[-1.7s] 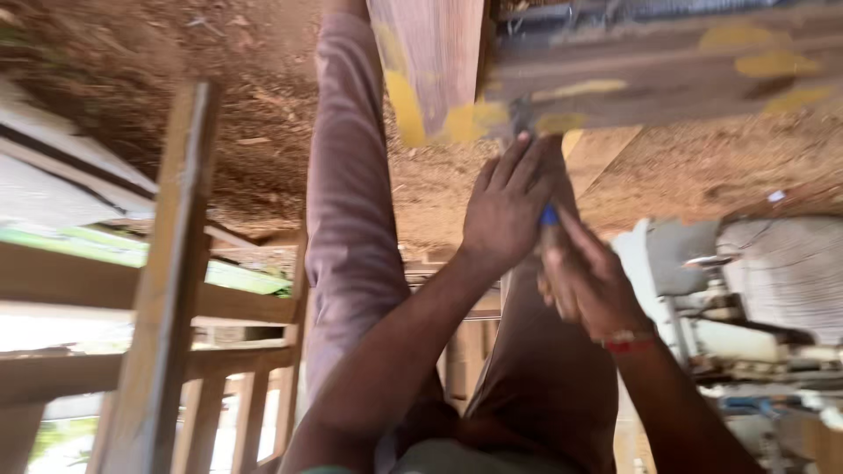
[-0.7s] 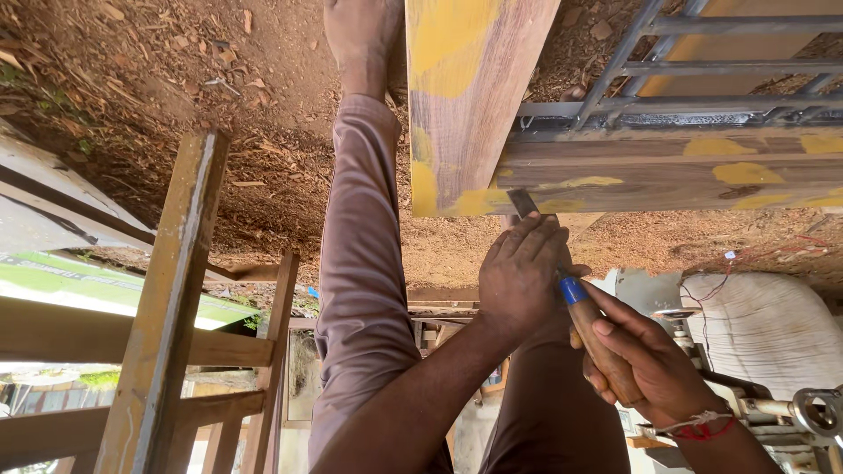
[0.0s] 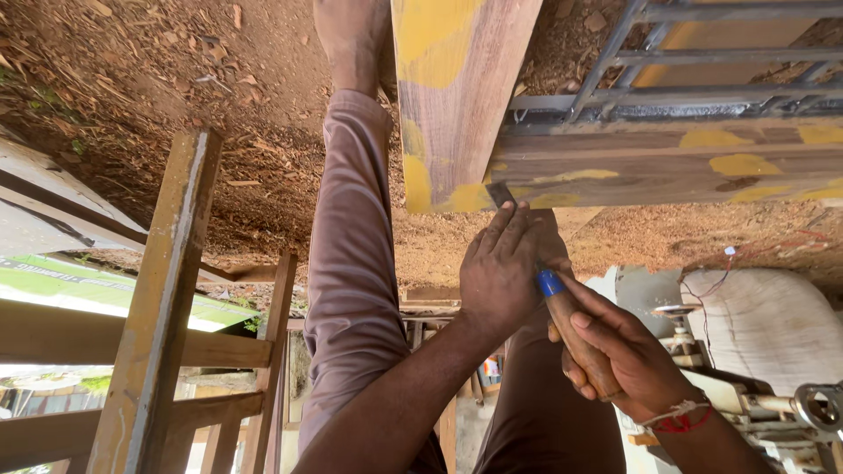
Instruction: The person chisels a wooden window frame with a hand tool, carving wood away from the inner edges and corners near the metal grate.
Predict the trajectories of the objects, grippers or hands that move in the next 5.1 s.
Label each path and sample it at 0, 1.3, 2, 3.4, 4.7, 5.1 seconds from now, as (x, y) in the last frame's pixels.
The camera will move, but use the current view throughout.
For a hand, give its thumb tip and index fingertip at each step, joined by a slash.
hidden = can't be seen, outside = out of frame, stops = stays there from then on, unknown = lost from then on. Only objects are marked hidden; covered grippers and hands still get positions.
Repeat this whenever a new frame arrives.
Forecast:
wood-handled chisel with blue collar: (549, 283) (546, 286) (537, 288) (525, 268) (511, 280) (519, 267)
left hand: (563, 264)/(536, 221) (560, 265)/(532, 214) (564, 264)/(529, 220) (528, 236)/(532, 202) (535, 259)/(517, 218) (523, 237)/(516, 198)
right hand: (578, 317)/(557, 277) (572, 326)/(555, 279) (559, 324)/(548, 280) (536, 301)/(534, 256) (516, 320)/(520, 267) (525, 305)/(522, 257)

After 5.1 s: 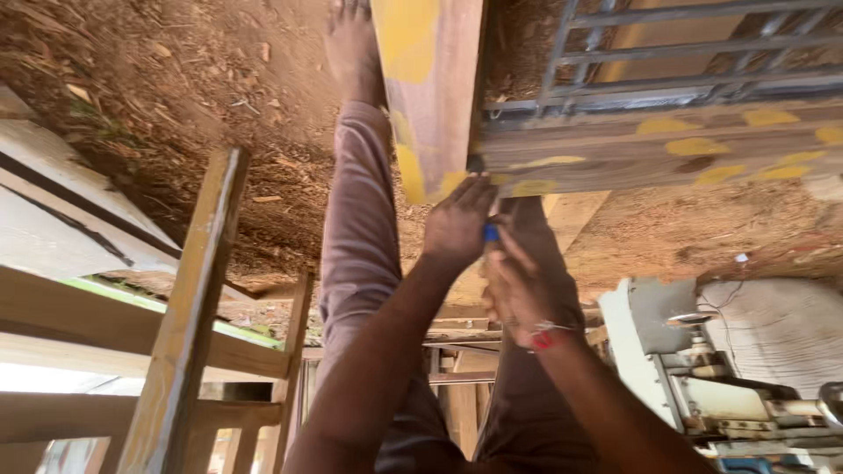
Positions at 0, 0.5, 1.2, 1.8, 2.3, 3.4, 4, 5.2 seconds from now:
wood-handled chisel with blue collar: (490, 233) (484, 242) (495, 233) (471, 230) (466, 215) (481, 223) (485, 236) (478, 232)
left hand: (494, 212)/(489, 182) (490, 224)/(486, 192) (494, 213)/(493, 185) (473, 211)/(473, 181) (462, 216)/(470, 183) (468, 184)/(480, 209) (480, 172)/(485, 197) (470, 164)/(482, 180)
right hand: (490, 253)/(492, 224) (486, 264)/(492, 234) (492, 255)/(501, 225) (471, 243)/(474, 217) (469, 244)/(475, 220) (482, 247)/(484, 222) (487, 229)/(488, 205) (478, 216)/(484, 188)

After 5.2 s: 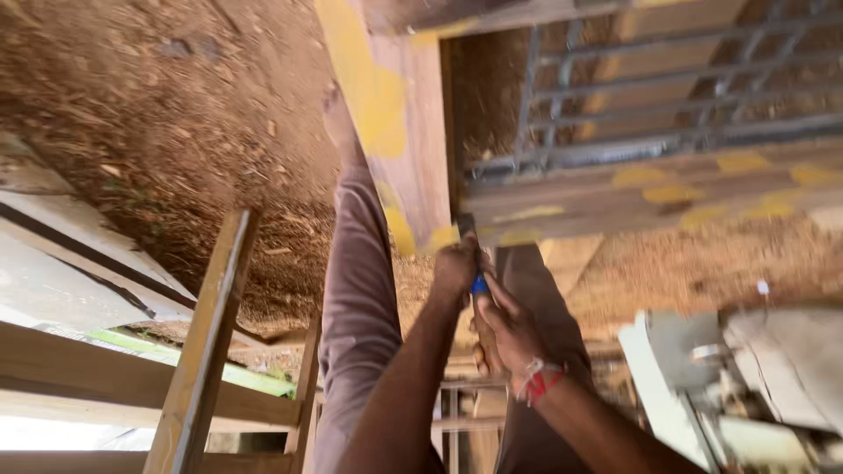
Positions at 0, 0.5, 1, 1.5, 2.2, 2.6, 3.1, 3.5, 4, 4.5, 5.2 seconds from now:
wood-handled chisel with blue collar: (479, 286) (483, 277) (483, 278) (480, 259) (463, 278) (464, 305) (436, 300) (456, 309) (453, 299) (447, 293) (442, 293)
left hand: (468, 218)/(481, 232) (469, 214)/(481, 233) (476, 226)/(482, 243) (472, 226)/(484, 247) (462, 223)/(462, 238) (466, 242)/(467, 264) (462, 327)/(449, 273) (482, 329)/(462, 286) (500, 316)/(475, 278) (477, 312)/(454, 279) (484, 315)/(464, 279)
right hand: (478, 276)/(482, 245) (485, 282)/(487, 254) (484, 289)/(485, 265) (483, 286)/(489, 262) (463, 288)/(467, 257) (472, 313)/(468, 292) (447, 258)/(420, 255) (463, 243)/(435, 250) (444, 237)/(427, 251) (450, 231)/(437, 248) (432, 236)/(419, 255)

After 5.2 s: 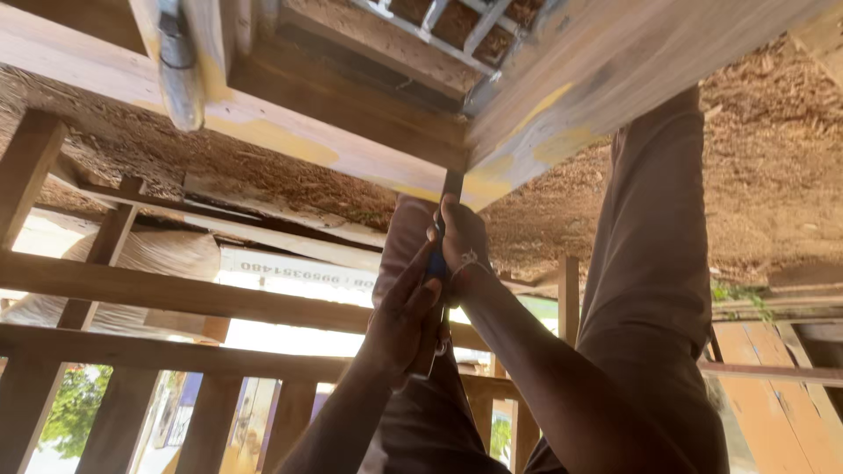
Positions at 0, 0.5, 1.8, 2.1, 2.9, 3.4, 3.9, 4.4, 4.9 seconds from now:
wood-handled chisel with blue collar: (436, 265) (436, 267) (445, 215) (451, 248) (442, 240) (446, 254) (443, 227) (455, 247) (448, 207)
left hand: (434, 289)/(438, 249) (437, 286)/(435, 249) (452, 244)/(451, 206) (451, 269)/(450, 234) (436, 265)/(431, 226) (442, 254)/(435, 219) (446, 261)/(438, 224) (453, 252)/(441, 218) (447, 241)/(440, 208)
right hand: (447, 201)/(440, 225) (447, 192)/(439, 217) (449, 156)/(443, 185) (454, 175)/(447, 203) (441, 176)/(436, 200) (444, 164)/(436, 189) (445, 170)/(443, 195) (449, 154)/(439, 170) (451, 153)/(446, 182)

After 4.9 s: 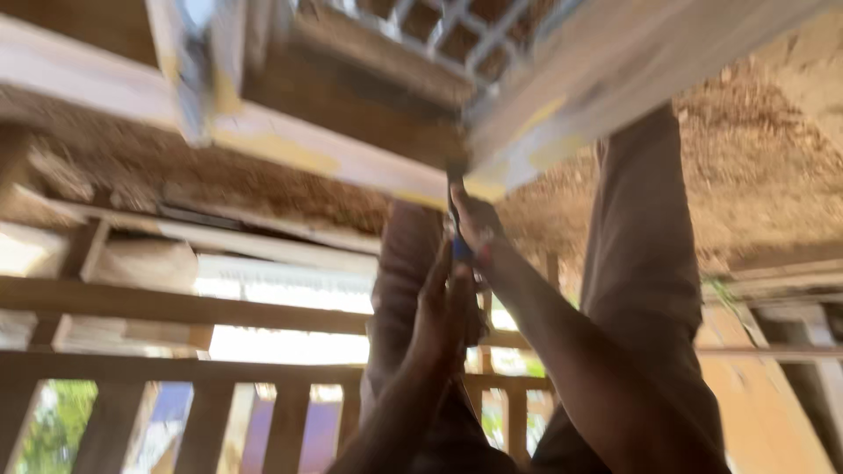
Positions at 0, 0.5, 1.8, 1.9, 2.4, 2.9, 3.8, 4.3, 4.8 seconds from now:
wood-handled chisel with blue collar: (460, 250) (470, 259) (621, 152) (641, 71) (581, 5) (640, 187) (621, 139) (600, 155) (627, 198)
left hand: (467, 282)/(456, 252) (471, 288)/(460, 254) (515, 243)/(485, 209) (512, 235)/(487, 201) (482, 330)/(485, 308) (402, 233)/(378, 220) (446, 151)/(436, 147) (431, 158)/(417, 144) (441, 185)/(424, 158)
right hand: (459, 202)/(454, 227) (467, 209)/(459, 233) (613, 247)/(623, 231) (643, 220)/(652, 209) (570, 31)/(616, 18) (645, 220)/(647, 168) (651, 151)/(631, 121) (610, 168)/(594, 128) (649, 251)/(659, 214)

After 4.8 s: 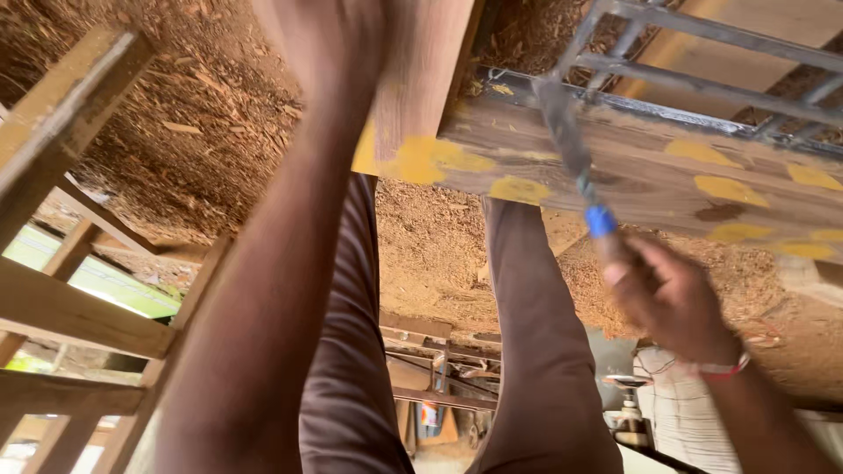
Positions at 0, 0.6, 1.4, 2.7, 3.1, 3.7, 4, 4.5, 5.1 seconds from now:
wood-handled chisel with blue collar: (599, 220) (491, 229) (497, 227) outside (512, 12) (583, 42) outside outside outside
left hand: (410, 71)/(428, 11) (504, 222)/(489, 206) (539, 268)/(530, 244) (636, 91)/(600, 92) (573, 128)/(538, 135) outside outside outside outside
right hand: (615, 278)/(605, 246) (480, 279)/(498, 223) (487, 183)/(503, 138) outside outside (562, 27)/outside outside outside outside

